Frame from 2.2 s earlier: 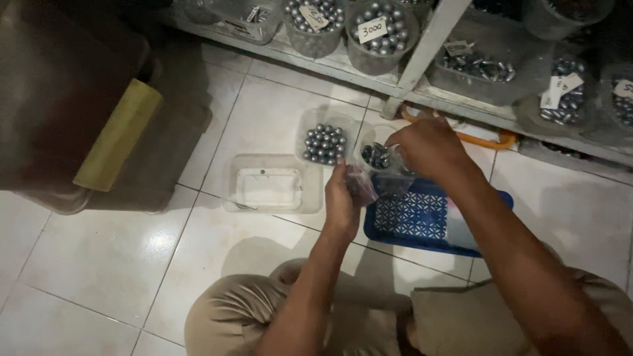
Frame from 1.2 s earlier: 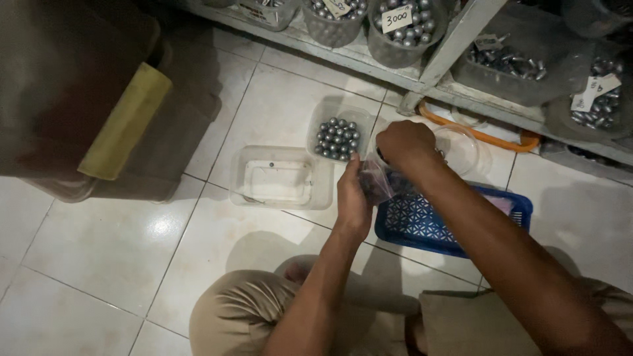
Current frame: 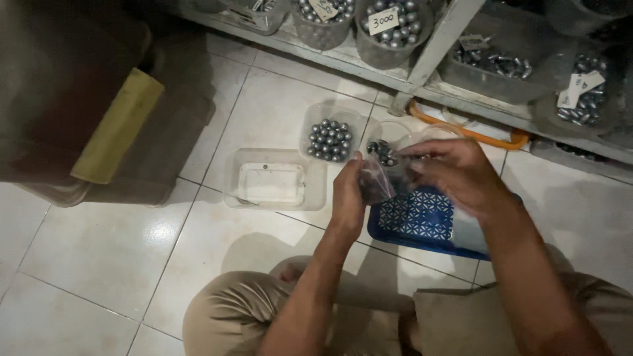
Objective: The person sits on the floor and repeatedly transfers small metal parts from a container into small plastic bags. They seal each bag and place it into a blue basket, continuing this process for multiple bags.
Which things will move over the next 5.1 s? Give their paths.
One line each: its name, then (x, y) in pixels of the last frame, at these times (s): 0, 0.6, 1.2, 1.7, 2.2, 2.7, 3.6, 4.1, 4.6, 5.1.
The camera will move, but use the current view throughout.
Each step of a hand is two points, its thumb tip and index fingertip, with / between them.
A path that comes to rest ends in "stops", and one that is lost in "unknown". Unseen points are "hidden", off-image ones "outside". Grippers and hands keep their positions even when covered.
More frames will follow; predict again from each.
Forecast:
small clear zip bag: (379, 180) (412, 176) (418, 193) (421, 196) (428, 189) (428, 186) (356, 179) (359, 180) (361, 180) (388, 188)
small metal sinkers: (404, 156) (450, 187) (450, 196) hidden hidden hidden hidden hidden hidden hidden
left hand: (362, 149)/(377, 165) (433, 212)/(403, 146) (434, 219)/(420, 173) (436, 221)/(427, 167) (405, 184)/(409, 153) (399, 194)/(407, 160) (345, 155)/(360, 171) (347, 155)/(367, 172) (350, 152)/(368, 172) (382, 167)/(397, 178)
right hand: (414, 164)/(403, 148) (448, 194)/(448, 173) (451, 199)/(459, 164) (449, 209)/(445, 171) (465, 197)/(457, 157) (462, 188)/(473, 150) (391, 149)/(383, 149) (378, 153)/(383, 158) (379, 144)/(374, 139) (445, 192)/(441, 180)

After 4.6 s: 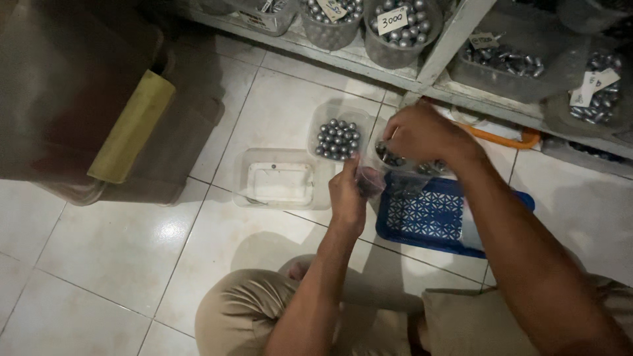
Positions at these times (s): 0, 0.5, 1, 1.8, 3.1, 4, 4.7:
small clear zip bag: (370, 181) (397, 189) (431, 208) (449, 219) (460, 232) (448, 205) (460, 223)
small metal sinker: hidden (445, 190) (462, 210) hidden hidden hidden hidden
left hand: (358, 153)/(377, 173) (391, 168)/(405, 179) (424, 192)/(427, 211) (437, 211)/(449, 201) (462, 255)/(458, 237) (431, 208)/(446, 221) (457, 242)/(455, 230)
right hand: (388, 145)/(382, 140) (454, 193)/(451, 182) (457, 220)/(463, 202) (475, 230)/(461, 209) (485, 222)/(502, 197) (469, 223)/(463, 221) (463, 230)/(459, 226)

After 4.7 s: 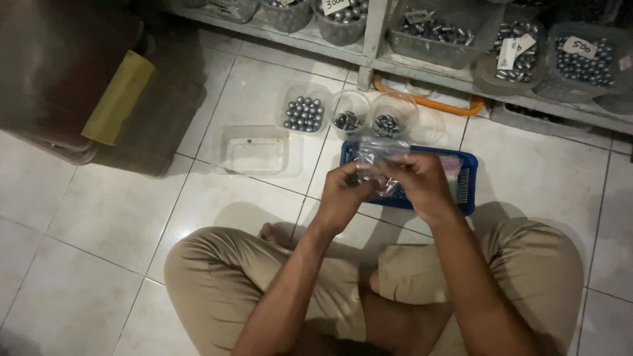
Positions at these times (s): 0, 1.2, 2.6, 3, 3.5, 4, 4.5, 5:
small clear zip bag: (381, 162) (380, 166) (384, 169) (384, 171) (387, 173) (386, 177) (381, 180) (367, 169)
left hand: (383, 181)/(382, 171) (383, 183)/(379, 172) (390, 187)/(384, 177) (393, 189)/(389, 178) (392, 195)/(389, 182) (393, 198)/(393, 188) (390, 197)/(389, 189) (358, 169)/(365, 165)
right hand: (376, 163)/(378, 163) (404, 154)/(401, 158) (400, 158)/(396, 161) (396, 158)/(394, 162) (392, 160)/(390, 163) (390, 163)/(386, 162) (383, 163)/(383, 155) (381, 165)/(377, 159)

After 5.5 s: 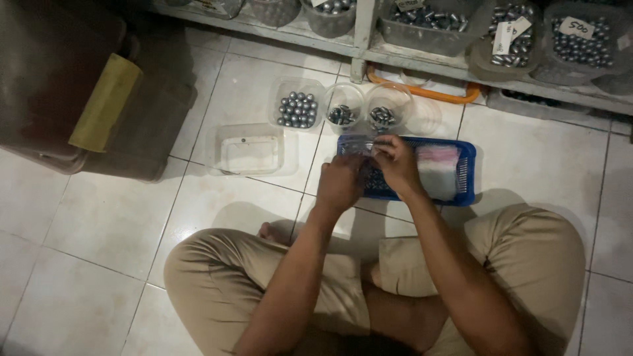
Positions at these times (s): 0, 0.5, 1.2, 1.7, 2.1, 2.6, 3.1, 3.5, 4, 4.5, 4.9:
small clear zip bag: (356, 151) (359, 141) stops
small clear zip bag: hidden hidden (433, 173) (438, 170) (455, 158) (371, 157) (361, 167) (366, 165) (366, 167) (360, 168) (364, 162)
left hand: (361, 173)/(365, 161) (366, 185)/(370, 156) (371, 188)/(374, 178) (378, 184)/(380, 174) (374, 173)/(377, 161) (351, 155)/(352, 135) (363, 171)/(361, 158) (367, 169)/(367, 155) (362, 166)/(356, 160) (370, 172)/(363, 161) (376, 193)/(362, 139)
right hand: (375, 153)/(377, 140) (422, 182)/(433, 171) (440, 160)/(441, 163) (457, 162)/(459, 159) (473, 146)/(471, 131) (393, 158)/(392, 146) (364, 165)/(366, 156) (372, 160)/(370, 154) (374, 163)/(372, 158) (373, 163)/(364, 165) (365, 171)/(363, 163)

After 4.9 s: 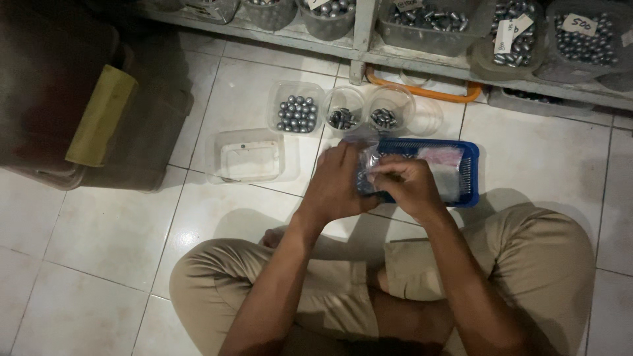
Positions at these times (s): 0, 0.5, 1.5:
right hand: (371, 178)/(368, 170) (402, 161)/(398, 163) (376, 172)/(382, 169)

